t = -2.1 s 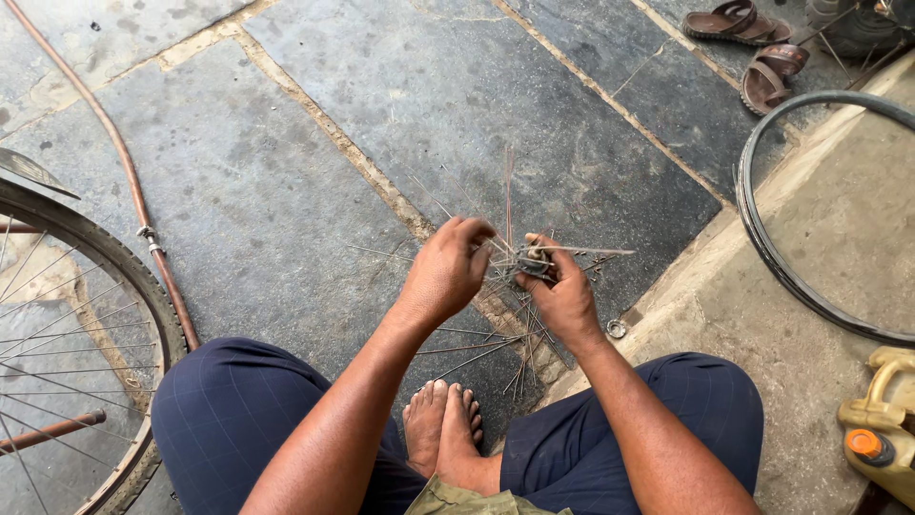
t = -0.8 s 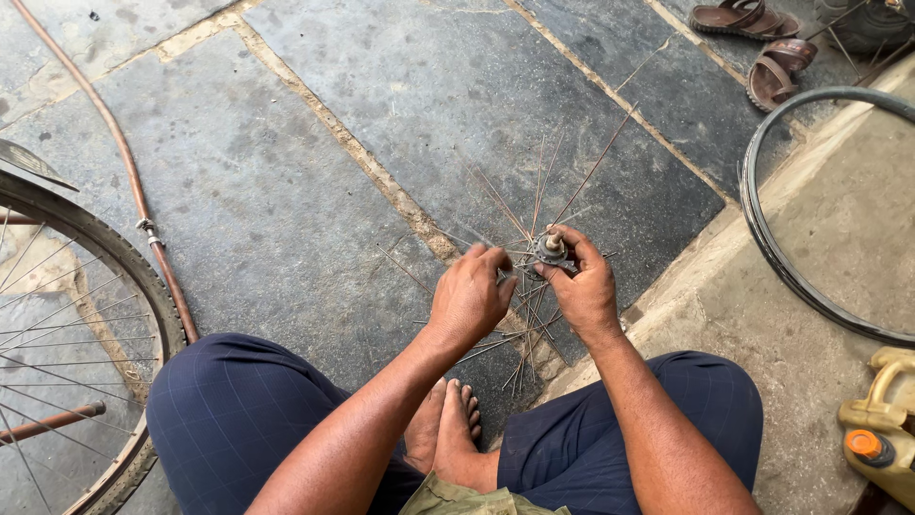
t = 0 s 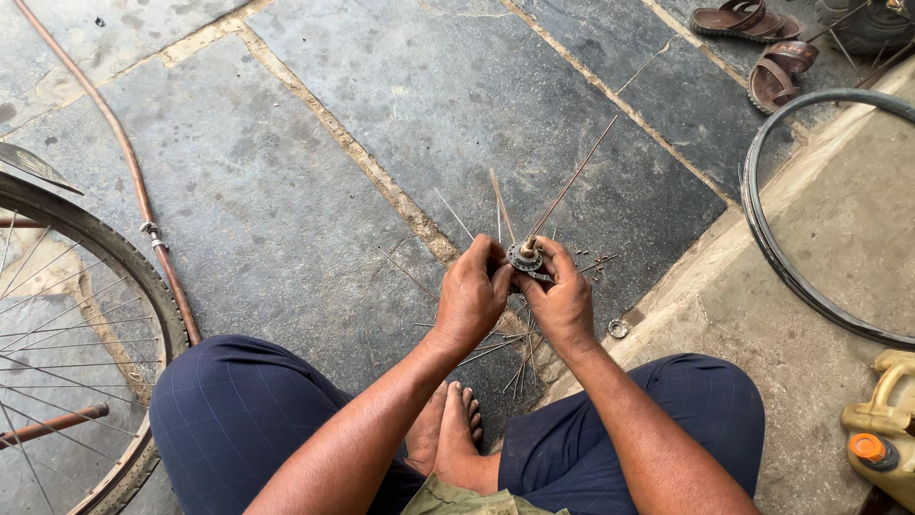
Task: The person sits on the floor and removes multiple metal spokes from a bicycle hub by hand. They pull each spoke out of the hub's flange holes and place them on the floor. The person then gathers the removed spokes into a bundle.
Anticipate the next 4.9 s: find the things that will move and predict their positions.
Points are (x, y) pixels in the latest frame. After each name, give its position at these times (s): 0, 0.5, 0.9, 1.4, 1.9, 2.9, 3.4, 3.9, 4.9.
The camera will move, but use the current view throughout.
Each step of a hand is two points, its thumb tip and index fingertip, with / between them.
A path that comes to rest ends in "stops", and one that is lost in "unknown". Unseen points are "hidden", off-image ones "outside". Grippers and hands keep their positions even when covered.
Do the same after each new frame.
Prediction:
metal bicycle hub: (526, 259) (526, 264) (536, 253) (544, 261) (538, 264) (534, 262) (535, 260) (526, 266) (551, 274)
left hand: (508, 267)/(499, 262) (518, 260)/(509, 259) (478, 244)/(468, 244) (473, 249)/(474, 264) (530, 280)/(522, 265) (529, 279)/(521, 260) (507, 276)/(505, 261) (511, 269)/(510, 250) (517, 288)/(507, 284)
right hand: (516, 273)/(537, 241) (512, 275)/(533, 240) (526, 269)/(542, 237) (533, 275)/(550, 239) (523, 274)/(540, 244) (519, 279)/(532, 244) (527, 276)/(538, 239) (518, 279)/(528, 244) (545, 291)/(542, 251)

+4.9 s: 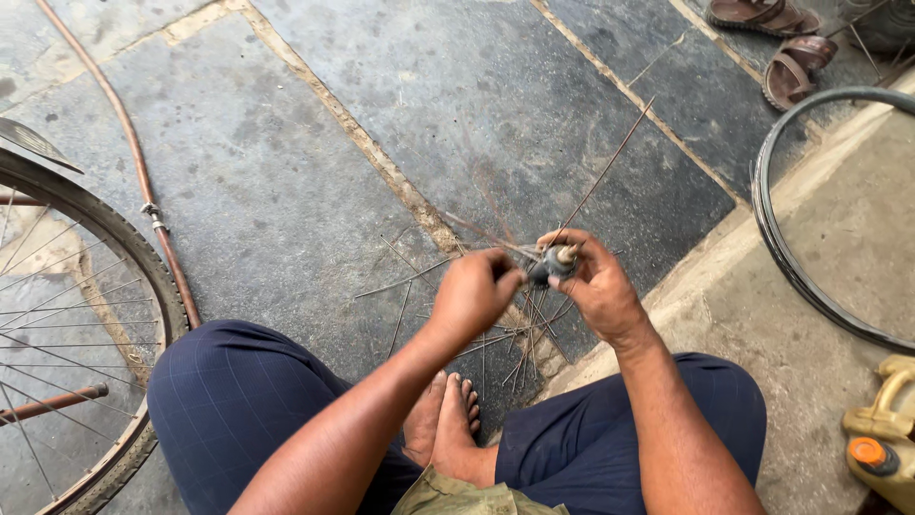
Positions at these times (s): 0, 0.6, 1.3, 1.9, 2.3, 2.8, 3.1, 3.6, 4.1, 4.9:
metal bicycle hub: (555, 263) (528, 280) (553, 249) (496, 255) (483, 253) (479, 257) (459, 232) (506, 273) (501, 265) (501, 260)
left hand: (520, 277)/(510, 273) (529, 257)/(523, 251) (512, 282)/(509, 259) (507, 270)/(497, 243) (495, 276)/(488, 250) (488, 273)/(481, 243) (470, 244)/(466, 223) (516, 295)/(520, 265) (505, 287)/(509, 256) (511, 277)/(519, 244)
right hand: (549, 280)/(546, 239) (519, 292)/(512, 254) (545, 265)/(546, 227) (535, 263)/(546, 229) (560, 236)/(566, 236) (551, 243)/(555, 236) (497, 295)/(501, 286) (529, 255)/(522, 257) (576, 238)/(570, 236) (530, 323)/(507, 352)

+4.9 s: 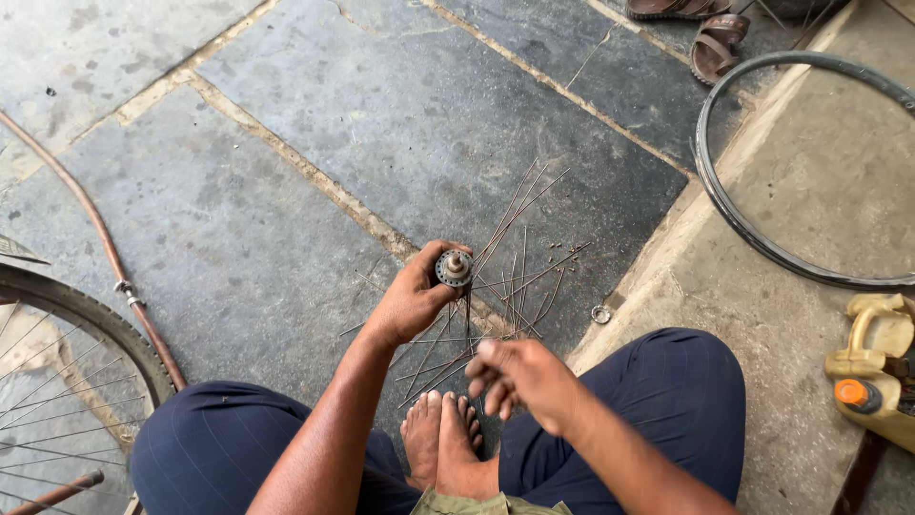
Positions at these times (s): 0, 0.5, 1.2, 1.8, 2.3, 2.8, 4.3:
metal bicycle hub: (453, 269) (457, 266) (476, 281) (462, 262) (462, 255) (476, 259) (472, 259)
left hand: (464, 284)/(468, 251) (468, 281)/(470, 251) (485, 301)/(489, 268) (467, 284)/(476, 255) (465, 267)/(467, 247) (476, 272)/(465, 244) (477, 276)/(466, 249)
right hand: (488, 325)/(474, 357) (504, 303)/(500, 293) (538, 249)/(541, 254) (481, 279)/(483, 229) (479, 284)/(490, 259) (504, 282)/(509, 267) (519, 275)/(523, 272)

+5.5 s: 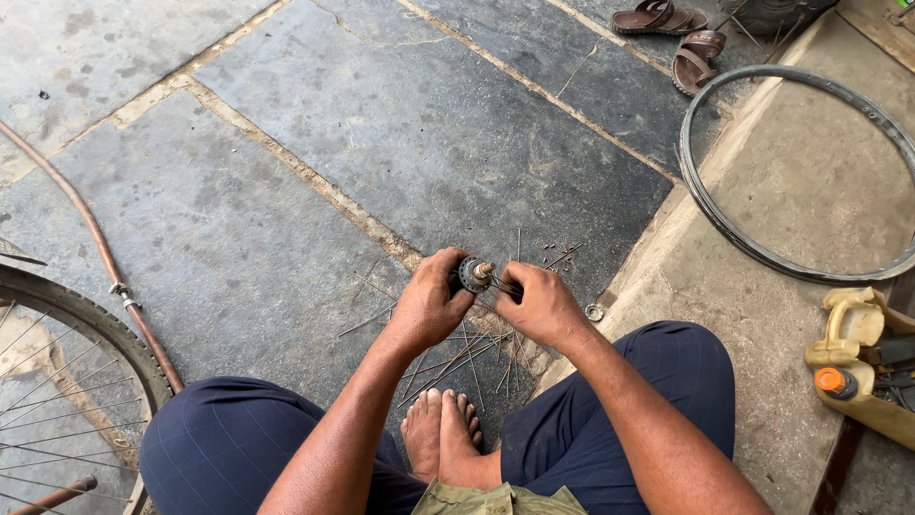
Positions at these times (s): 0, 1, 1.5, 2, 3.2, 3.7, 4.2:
metal bicycle hub: (473, 275) (474, 272) (464, 254) (440, 252) (387, 236) (430, 258) (433, 261)
left hand: (473, 287)/(469, 256) (469, 283)/(472, 266) (462, 260)/(463, 246) (442, 251)/(438, 240) (377, 227)/(380, 232) (429, 244)/(430, 251) (436, 243)/(432, 254)
right hand: (501, 294)/(513, 291) (494, 232)/(498, 234) (486, 298)/(496, 284) (487, 282)/(489, 283) (590, 259)/(597, 267) (468, 290)/(473, 263) (468, 284)/(470, 280)

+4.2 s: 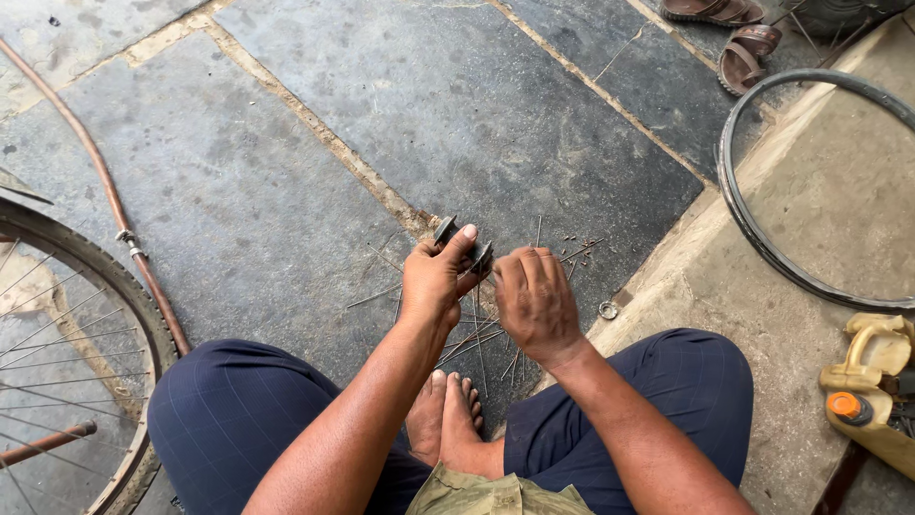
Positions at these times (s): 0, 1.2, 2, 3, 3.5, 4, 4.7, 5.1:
metal bicycle hub: (463, 246) (507, 285) (508, 275) (488, 259) (487, 264) (495, 273) (471, 249) (525, 282)
left hand: (469, 228)/(462, 239) (505, 300)/(519, 256) (518, 287)/(515, 262) (494, 270)/(493, 237) (492, 272)/(483, 239) (495, 289)/(491, 256) (474, 253)/(451, 210) (530, 311)/(513, 290)
right hand: (499, 275)/(502, 272) (534, 276)/(533, 237) (524, 273)/(527, 248) (526, 271)/(528, 249) (524, 268)/(527, 261) (520, 278)/(514, 255) (552, 263)/(574, 246) (541, 246)/(521, 264)

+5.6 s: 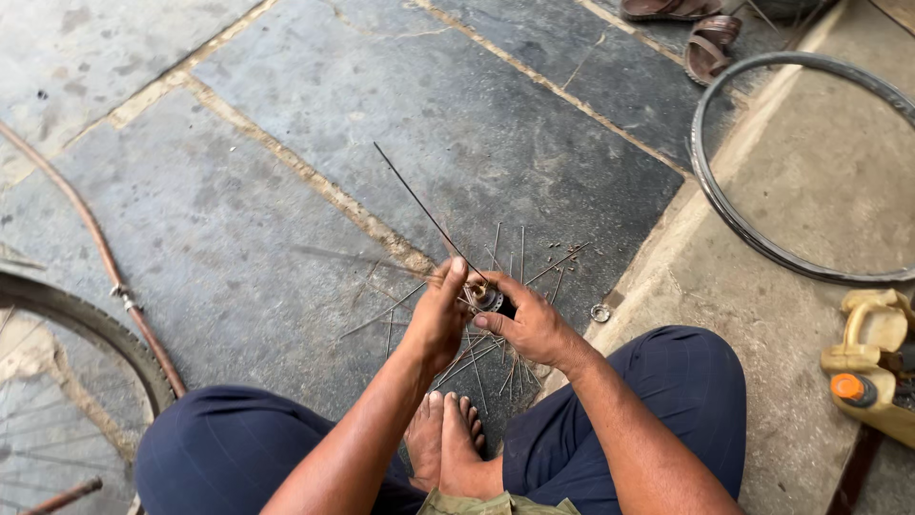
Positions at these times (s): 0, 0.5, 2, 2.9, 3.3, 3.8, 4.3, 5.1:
metal bicycle hub: (488, 298) (487, 296) (473, 286) stops
left hand: (458, 261)/(468, 258) (506, 286)/(510, 263) (473, 283)/(477, 277) (483, 298)/(482, 295) (483, 299)/(468, 286) (475, 290)/(481, 287) (487, 296)/(477, 290) (484, 290)/(496, 289)
right hand: (474, 321)/(473, 275) (472, 327)/(480, 300) (500, 269)/(496, 259) (577, 235)/(572, 241) (499, 271)/(497, 274) (545, 249)/(544, 258) (494, 271)/(498, 277) (539, 248)/(529, 267)

